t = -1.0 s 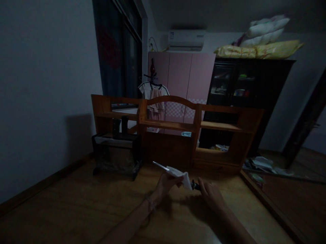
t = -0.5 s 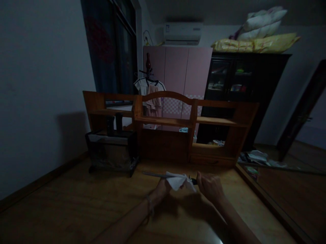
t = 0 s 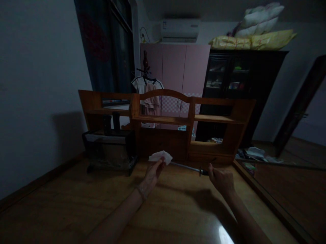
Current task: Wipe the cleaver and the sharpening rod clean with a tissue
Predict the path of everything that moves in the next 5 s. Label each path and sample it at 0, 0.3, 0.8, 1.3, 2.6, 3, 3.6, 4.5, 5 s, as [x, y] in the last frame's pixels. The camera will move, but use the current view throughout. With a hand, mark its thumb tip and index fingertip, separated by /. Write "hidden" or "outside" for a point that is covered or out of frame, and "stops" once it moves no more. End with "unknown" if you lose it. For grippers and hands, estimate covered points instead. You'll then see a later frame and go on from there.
sharpening rod with black handle: [190, 168] [184, 169] [174, 173] [185, 168] [176, 167] [177, 167] [176, 167] [176, 171] [179, 169]
white tissue: [161, 157] [166, 160] [174, 176] [166, 161] [166, 167] [166, 164] [166, 165] [164, 167] [159, 161]
left hand: [164, 160]/[161, 158] [168, 163]/[167, 164] [179, 173]/[178, 176] [169, 164]/[168, 162] [171, 171]/[169, 159] [166, 165]/[169, 157] [172, 171]/[172, 164] [171, 170]/[170, 167] [167, 165]/[167, 162]
right hand: [209, 167]/[212, 176] [199, 174]/[200, 175] [191, 179]/[190, 178] [201, 175]/[199, 174] [190, 177]/[191, 177] [190, 177]/[191, 177] [189, 178]/[191, 177] [189, 178]/[191, 178] [192, 177]/[194, 177]

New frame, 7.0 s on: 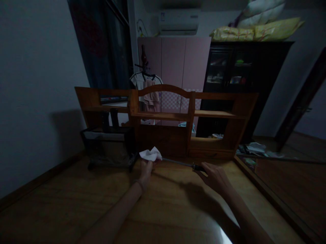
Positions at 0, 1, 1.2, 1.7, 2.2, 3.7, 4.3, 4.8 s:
sharpening rod with black handle: [183, 163] [181, 164] [175, 166] [173, 168] [181, 164] [178, 163] [186, 149] [172, 153]
white tissue: [151, 155] [164, 157] [169, 162] [170, 166] [161, 156] hidden hidden [177, 167]
left hand: [156, 157]/[154, 154] [169, 163]/[167, 159] [176, 168]/[173, 164] [179, 171]/[176, 166] [166, 159]/[165, 157] unknown
right hand: [198, 171]/[200, 170] [195, 173]/[197, 172] [191, 175]/[192, 175] [187, 176]/[190, 176] [196, 172]/[197, 170] [192, 173]/[195, 172] [195, 167]/[193, 169] [188, 174]/[183, 168]

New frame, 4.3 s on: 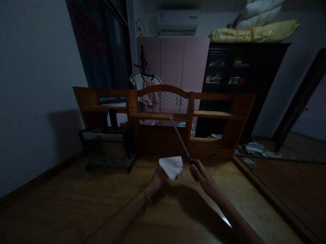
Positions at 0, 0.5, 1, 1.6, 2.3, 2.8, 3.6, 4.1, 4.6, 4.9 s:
sharpening rod with black handle: [185, 149] [171, 154] [160, 161] [189, 167] [200, 165] [196, 167] [199, 165] [201, 166] [195, 167] [201, 165]
white tissue: hidden [176, 167] [171, 167] [185, 176] [181, 174] [185, 179] [182, 175] [183, 174] stops
right hand: [194, 167]/[192, 169] [187, 174]/[182, 168] [188, 174]/[187, 168] [200, 157]/[193, 158] [213, 156]/[209, 159] [204, 159]/[203, 159] [210, 156]/[209, 158] [211, 157]/[210, 158] [202, 159]/[201, 160] [209, 158]/[209, 157]

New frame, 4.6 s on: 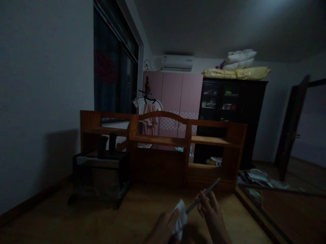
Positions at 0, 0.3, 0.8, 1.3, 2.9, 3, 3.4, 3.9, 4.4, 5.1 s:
sharpening rod with black handle: [194, 205] [201, 202] [194, 206] [205, 199] [189, 205] [190, 206] [189, 201] [193, 205] [194, 205] [198, 204]
white tissue: [182, 215] [183, 215] [182, 220] hidden [176, 215] [177, 216] [175, 215] [175, 216] [173, 209] [180, 210]
right hand: [202, 194]/[201, 195] [209, 193]/[209, 192] [202, 194]/[201, 193] [216, 192]/[216, 190] unknown

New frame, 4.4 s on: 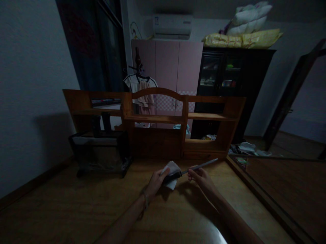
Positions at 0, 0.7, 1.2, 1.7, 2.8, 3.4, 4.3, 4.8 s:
sharpening rod with black handle: [190, 170] [193, 169] [195, 169] [194, 170] [197, 166] [193, 170] stops
white tissue: [171, 174] [177, 175] [173, 174] hidden [173, 174] [180, 178] stops
right hand: [192, 170]/[190, 171] [195, 165]/[194, 168] [197, 164]/[197, 169] [196, 164]/[193, 168] [196, 166]/[197, 169] [193, 168]/[192, 173] [195, 167]/[194, 169] [195, 166]/[194, 170]

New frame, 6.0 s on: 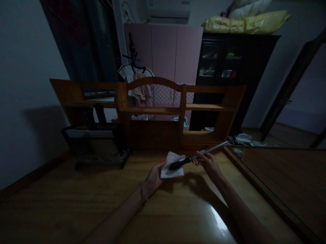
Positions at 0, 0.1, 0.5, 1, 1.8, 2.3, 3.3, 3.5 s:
left hand: [168, 161]/[174, 161] [168, 161]/[174, 160] [166, 160]/[171, 160] [167, 161]/[172, 161] [165, 160]/[170, 160] [166, 162]/[170, 161] [162, 156]/[168, 154] [163, 157]/[168, 156]

